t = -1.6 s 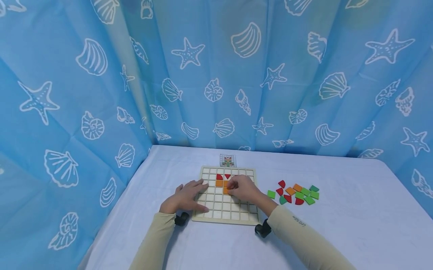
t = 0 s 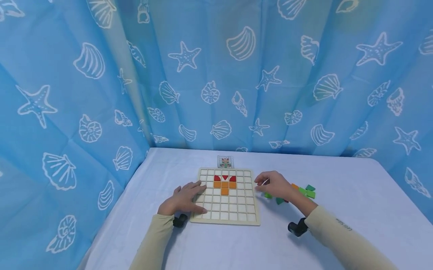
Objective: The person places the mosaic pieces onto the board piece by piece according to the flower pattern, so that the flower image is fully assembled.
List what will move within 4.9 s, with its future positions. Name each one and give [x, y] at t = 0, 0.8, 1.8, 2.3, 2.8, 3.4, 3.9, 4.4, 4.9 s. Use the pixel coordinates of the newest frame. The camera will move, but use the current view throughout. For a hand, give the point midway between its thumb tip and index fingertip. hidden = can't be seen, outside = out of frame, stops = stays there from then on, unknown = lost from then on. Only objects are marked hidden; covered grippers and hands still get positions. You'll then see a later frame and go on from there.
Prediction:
dark green quarter-circle mosaic piece: [279, 201] [279, 201] [278, 199] [272, 191] [253, 189] [233, 188] [220, 189] stops
right hand: [256, 184] [279, 193] [277, 199] [272, 188] [254, 186] [234, 185] [223, 186] stops

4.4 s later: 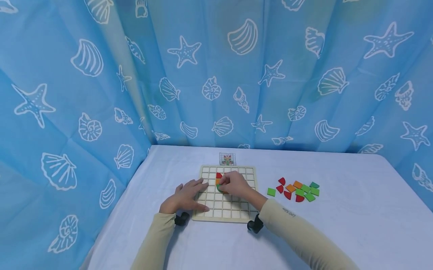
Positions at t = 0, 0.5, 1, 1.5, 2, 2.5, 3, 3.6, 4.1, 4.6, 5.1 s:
right hand: [222, 185] [222, 186] [222, 186] [232, 179] [248, 180] [253, 182] [264, 182] [288, 179] [306, 176] [312, 182] [311, 180]

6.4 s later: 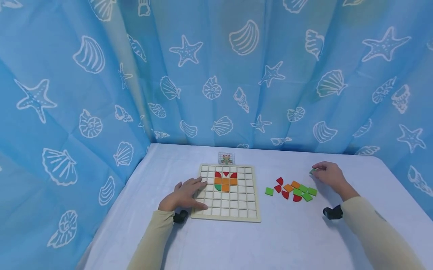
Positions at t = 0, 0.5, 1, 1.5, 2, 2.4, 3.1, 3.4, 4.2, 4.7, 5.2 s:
dark green quarter-circle mosaic piece: [313, 172] [299, 163] [278, 155] [266, 161] [255, 170] [247, 177] [234, 188] stops
right hand: [312, 169] [299, 160] [280, 153] [266, 157] [255, 167] [248, 175] [236, 184] [236, 184] [236, 185] [236, 185] [240, 180]

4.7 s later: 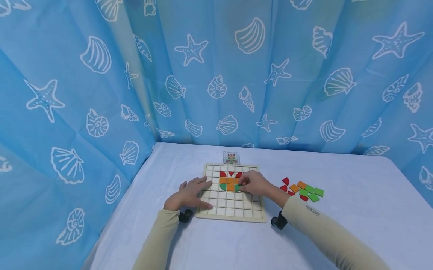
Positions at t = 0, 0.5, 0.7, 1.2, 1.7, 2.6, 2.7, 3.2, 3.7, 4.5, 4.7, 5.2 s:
light green square mosaic piece: [275, 192] [275, 192] [275, 192] [275, 192] [275, 192] [275, 192] [275, 192] [275, 192] [274, 192] [271, 185] [267, 185] [254, 183]
right hand: [241, 185] [245, 179] [252, 172] [274, 165] [289, 167] [287, 181] [282, 182] [275, 189] [274, 190] [270, 182] [266, 182] [254, 180]

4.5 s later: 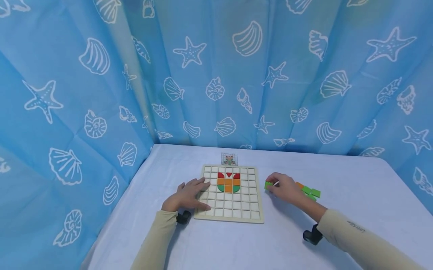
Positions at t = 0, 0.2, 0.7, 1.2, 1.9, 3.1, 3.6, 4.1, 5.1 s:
light green square mosaic piece: [269, 185] [265, 186] [252, 184] [237, 183] [229, 194] stops
right hand: [268, 183] [264, 183] [252, 181] [240, 183] [231, 191] [232, 194] [237, 190] [245, 188] [283, 173]

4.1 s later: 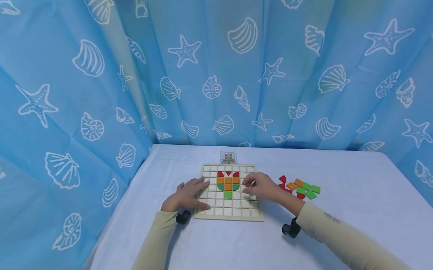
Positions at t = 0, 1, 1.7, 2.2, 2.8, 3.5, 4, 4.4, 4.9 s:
red quarter-circle mosaic piece: [283, 178] [283, 178] [282, 179] [280, 178] [280, 177] [263, 171] [261, 170] [258, 169] [251, 172]
right hand: [245, 186] [282, 170] [284, 177] [280, 178] [278, 177] [263, 168] [262, 167] [259, 166] [252, 169]

